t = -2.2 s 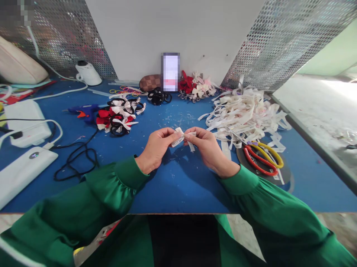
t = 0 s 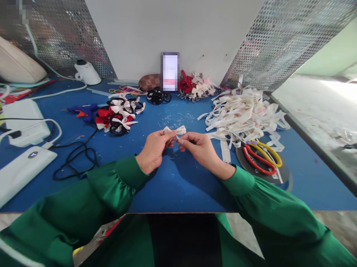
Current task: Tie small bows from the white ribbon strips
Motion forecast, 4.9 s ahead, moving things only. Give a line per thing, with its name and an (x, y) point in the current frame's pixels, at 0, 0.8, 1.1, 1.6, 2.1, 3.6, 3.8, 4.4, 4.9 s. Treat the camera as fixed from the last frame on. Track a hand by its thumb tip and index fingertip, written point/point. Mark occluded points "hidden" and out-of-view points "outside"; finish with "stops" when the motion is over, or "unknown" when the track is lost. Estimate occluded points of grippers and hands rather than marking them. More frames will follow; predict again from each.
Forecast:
small white ribbon bow: (176, 133) (179, 136) (180, 140) (181, 143) (184, 145) (180, 141) (181, 142) (183, 135) (184, 136)
left hand: (180, 130)/(175, 136) (185, 134)/(183, 136) (188, 139)/(183, 143) (191, 144)/(185, 149) (193, 145)/(187, 153) (190, 142)/(182, 146) (191, 143)/(183, 148) (182, 130)/(181, 137) (183, 134)/(181, 138)
right hand: (177, 141)/(180, 147) (186, 133)/(186, 135) (187, 134)/(187, 139) (182, 136)/(181, 138) (183, 135)/(186, 138) (187, 135)/(186, 140) (188, 135)/(187, 139) (186, 132)/(188, 136) (178, 140)/(182, 141)

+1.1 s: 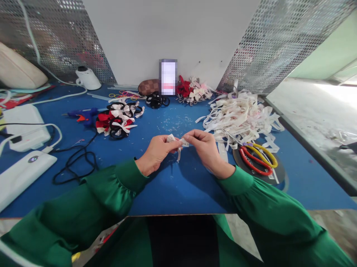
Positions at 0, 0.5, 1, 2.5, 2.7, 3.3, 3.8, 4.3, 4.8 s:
left hand: (187, 141)/(182, 145) (189, 147)/(183, 151) (191, 147)/(185, 155) (188, 144)/(181, 148) (190, 145)/(182, 150) (181, 132)/(180, 140) (181, 137)/(179, 140) stops
right hand: (185, 136)/(185, 141) (180, 139)/(180, 140) (182, 138)/(184, 141) (185, 138)/(185, 142) (186, 137)/(186, 142) (184, 134)/(187, 139) (177, 143)/(180, 143) (178, 147)/(182, 150) (184, 134)/(186, 139)

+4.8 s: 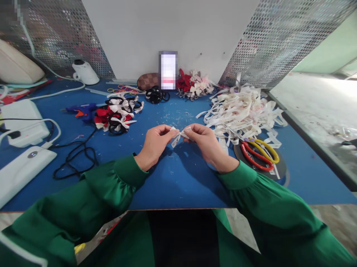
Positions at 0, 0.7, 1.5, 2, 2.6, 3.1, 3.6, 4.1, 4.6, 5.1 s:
left hand: (180, 130)/(176, 136) (177, 123)/(177, 131) (181, 130)/(180, 134) (166, 117)/(173, 128) (168, 121)/(173, 130) (175, 129)/(175, 132) (177, 132)/(177, 134) (179, 133)/(178, 135) (176, 124)/(178, 127) (181, 131)/(182, 138)
right hand: (184, 129)/(186, 134) (186, 127)/(188, 132) (183, 129)/(184, 131) (180, 134)/(184, 139) (185, 126)/(179, 124) (174, 150)/(170, 148) (224, 114)/(221, 116) (227, 117)/(224, 115) (190, 130)/(188, 131) (201, 120)/(201, 125)

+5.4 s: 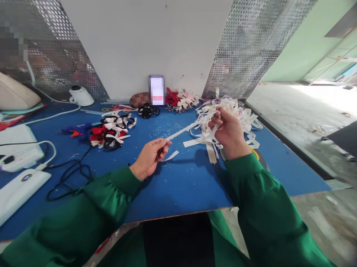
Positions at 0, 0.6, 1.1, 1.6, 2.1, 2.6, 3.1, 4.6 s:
white ribbon strip: (183, 131) (175, 139) (178, 140) (171, 135) (164, 132) (164, 136) (168, 141) (171, 146)
left hand: (169, 140)/(170, 144) (170, 139)/(174, 143) (175, 143)/(178, 149) (172, 143)/(175, 136) (167, 138)/(164, 119) (169, 140)/(165, 121) (165, 144)/(167, 125) (175, 144)/(176, 147)
right hand: (218, 107)/(220, 108) (195, 123)/(195, 111) (186, 135)/(178, 134) (184, 135)/(185, 137) (176, 144)/(173, 147) (175, 145)/(172, 145) (176, 144)/(174, 138) (177, 142)/(179, 147)

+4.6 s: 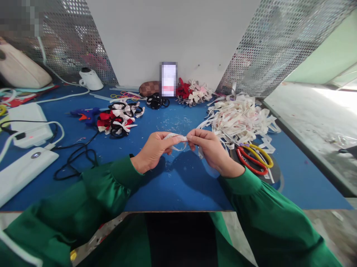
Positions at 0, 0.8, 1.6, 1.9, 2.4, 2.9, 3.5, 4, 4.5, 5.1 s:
left hand: (184, 138)/(184, 142) (183, 140)/(178, 149) (184, 141)/(182, 147) (184, 141)/(185, 144) (182, 142)/(183, 146) (183, 142)/(185, 144) (182, 141)/(184, 141) (184, 143)/(184, 146) (184, 143)/(187, 144) (183, 135)/(184, 139)
right hand: (186, 136)/(188, 143) (185, 140)/(182, 142) (189, 141)/(183, 145) (189, 139)/(184, 141) (187, 140)/(183, 142) (189, 140)/(184, 142) (185, 138)/(183, 139) (189, 141)/(186, 145) (190, 139)/(188, 142) (209, 124)/(210, 136)

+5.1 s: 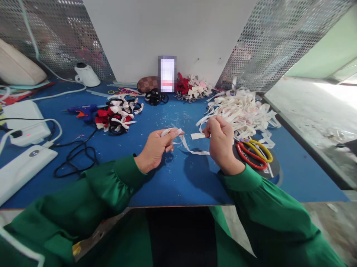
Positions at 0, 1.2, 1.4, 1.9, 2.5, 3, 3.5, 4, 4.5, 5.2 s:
left hand: (182, 131)/(183, 135) (185, 136)/(182, 141) (185, 138)/(183, 141) (184, 136)/(182, 141) (184, 138)/(182, 141) (184, 139)/(182, 144) (182, 140)/(179, 148) (182, 140)/(183, 141) (180, 143)/(183, 140) (184, 134)/(181, 139)
right hand: (209, 119)/(210, 132) (187, 137)/(183, 140) (188, 135)/(186, 141) (185, 136)/(185, 139) (188, 135)/(185, 139) (185, 139)/(184, 140) (183, 137)/(185, 139) (186, 135)/(184, 137) (192, 132)/(189, 130) (187, 135)/(187, 144)

